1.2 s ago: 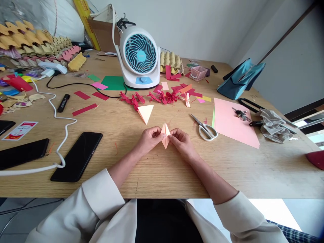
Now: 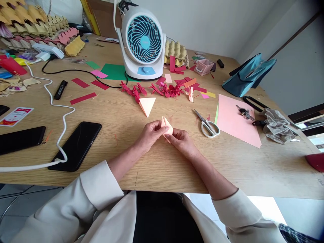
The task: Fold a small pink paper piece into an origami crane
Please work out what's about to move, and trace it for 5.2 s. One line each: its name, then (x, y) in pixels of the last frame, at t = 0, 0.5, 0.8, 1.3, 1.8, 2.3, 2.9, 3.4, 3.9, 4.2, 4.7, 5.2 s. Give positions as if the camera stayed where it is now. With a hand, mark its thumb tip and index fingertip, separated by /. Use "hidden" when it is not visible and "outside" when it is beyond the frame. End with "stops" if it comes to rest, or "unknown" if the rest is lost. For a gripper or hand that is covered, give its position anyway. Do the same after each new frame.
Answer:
small pink origami paper: (167, 128) (159, 123) (166, 132) (167, 130) (172, 132) (173, 132) (170, 130) (169, 130) (168, 133) (167, 133) (169, 140) (171, 142)
left hand: (170, 127)/(164, 132) (164, 121)/(159, 124) (170, 131)/(161, 135) (169, 130)/(163, 133) (167, 132)/(167, 135) (166, 130)/(168, 132) (169, 131)/(168, 129) (169, 131)/(166, 132) (168, 131)/(166, 131) (166, 130)/(165, 130) (169, 139)/(170, 138) (170, 143)/(168, 146)
right hand: (164, 134)/(167, 142) (165, 137)/(170, 146) (171, 129)/(172, 133) (170, 130)/(172, 131) (173, 135)/(174, 133) (171, 134)/(172, 132) (171, 130)/(172, 132) (170, 129)/(172, 131) (173, 130)/(172, 130) (171, 137)/(169, 133) (171, 143)/(170, 142) (172, 146)/(172, 146)

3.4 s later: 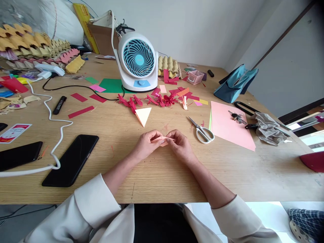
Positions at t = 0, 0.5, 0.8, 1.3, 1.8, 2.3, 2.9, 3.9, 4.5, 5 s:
small pink origami paper: (164, 139) (164, 142) (162, 142) (164, 148) stops
left hand: (165, 140)/(162, 141) (163, 139)/(162, 140) (162, 139)/(161, 139) (165, 147)/(166, 146) (166, 151)/(165, 155) (166, 153)/(166, 155) (164, 154)/(167, 155) (163, 152)/(166, 153) (162, 151)/(163, 154) (162, 150)/(163, 153)
right hand: (165, 138)/(168, 139) (168, 138)/(167, 139) (167, 145)/(164, 141) (166, 152)/(166, 151) (168, 154)/(168, 154) (169, 152)/(168, 156) (169, 154)/(168, 156) (168, 153)/(167, 154) (169, 152)/(168, 154) (171, 151)/(170, 153)

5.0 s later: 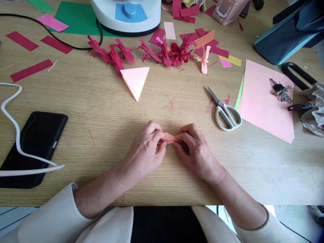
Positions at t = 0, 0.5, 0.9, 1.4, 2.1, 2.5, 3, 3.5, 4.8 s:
left hand: (164, 140)/(165, 144) (162, 140)/(166, 143) (163, 140)/(164, 143) (163, 140)/(163, 143) (164, 140)/(164, 142) (165, 140)/(164, 141) (165, 140)/(165, 141) (168, 140)/(166, 139) (154, 145)/(166, 141)
right hand: (176, 142)/(175, 145) (176, 142)/(176, 144) (178, 141)/(177, 144) (180, 140)/(179, 142) (181, 140)/(181, 144) (177, 142)/(179, 141) (178, 141)/(178, 138) (186, 138)/(177, 137) (175, 151)/(164, 145)

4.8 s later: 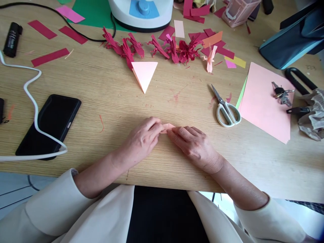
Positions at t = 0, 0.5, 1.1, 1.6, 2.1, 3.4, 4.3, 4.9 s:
small pink origami paper: (168, 128) (168, 128) (172, 129) (172, 128) (179, 116) (169, 113) (171, 114) (172, 117)
left hand: (157, 133)/(168, 130) (155, 143)/(175, 132) (165, 138)/(169, 135) (167, 129)/(169, 125) (190, 121)/(183, 120) (178, 110)/(167, 116) (175, 104)/(173, 109) (174, 101)/(175, 109)
right hand: (177, 140)/(167, 134) (177, 141)/(168, 135) (189, 136)/(179, 132) (192, 130)/(185, 126) (187, 126)/(184, 123) (171, 115)/(174, 117) (171, 114)/(176, 121) (173, 116)/(177, 122)

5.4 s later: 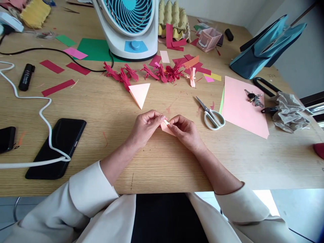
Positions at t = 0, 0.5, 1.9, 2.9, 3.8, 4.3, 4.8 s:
small pink origami paper: (167, 127) (168, 126) (170, 129) (165, 129) (162, 136) stops
left hand: (167, 116)/(166, 121) (167, 116)/(166, 121) (170, 124)/(169, 125) (161, 125)/(162, 127) (155, 140)/(160, 139) (154, 143)/(162, 140) (161, 136)/(161, 140)
right hand: (168, 124)/(170, 126) (169, 123)/(173, 127) (171, 125)/(173, 128) (168, 134)/(165, 130) (166, 142)/(164, 141) (167, 142)/(165, 144) (167, 138)/(165, 141)

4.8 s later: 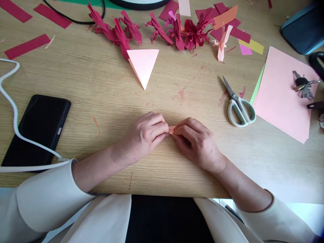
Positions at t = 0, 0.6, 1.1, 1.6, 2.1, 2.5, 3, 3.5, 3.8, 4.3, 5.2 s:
left hand: (168, 131)/(167, 136) (163, 130)/(160, 134) (162, 131)/(160, 133) (162, 130)/(160, 133) (162, 128)/(160, 132) (161, 128)/(159, 131) (158, 127)/(156, 129) (158, 143)/(171, 133) (159, 142)/(168, 132) (165, 146)/(172, 134) (168, 149)/(173, 133)
right hand: (176, 135)/(173, 138) (176, 132)/(173, 135) (175, 133)/(174, 136) (176, 131)/(175, 135) (177, 130)/(175, 133) (177, 130)/(177, 135) (177, 130)/(173, 132) (177, 130)/(173, 133) (177, 130)/(174, 132) (177, 131)/(173, 131) (179, 129)/(173, 129)

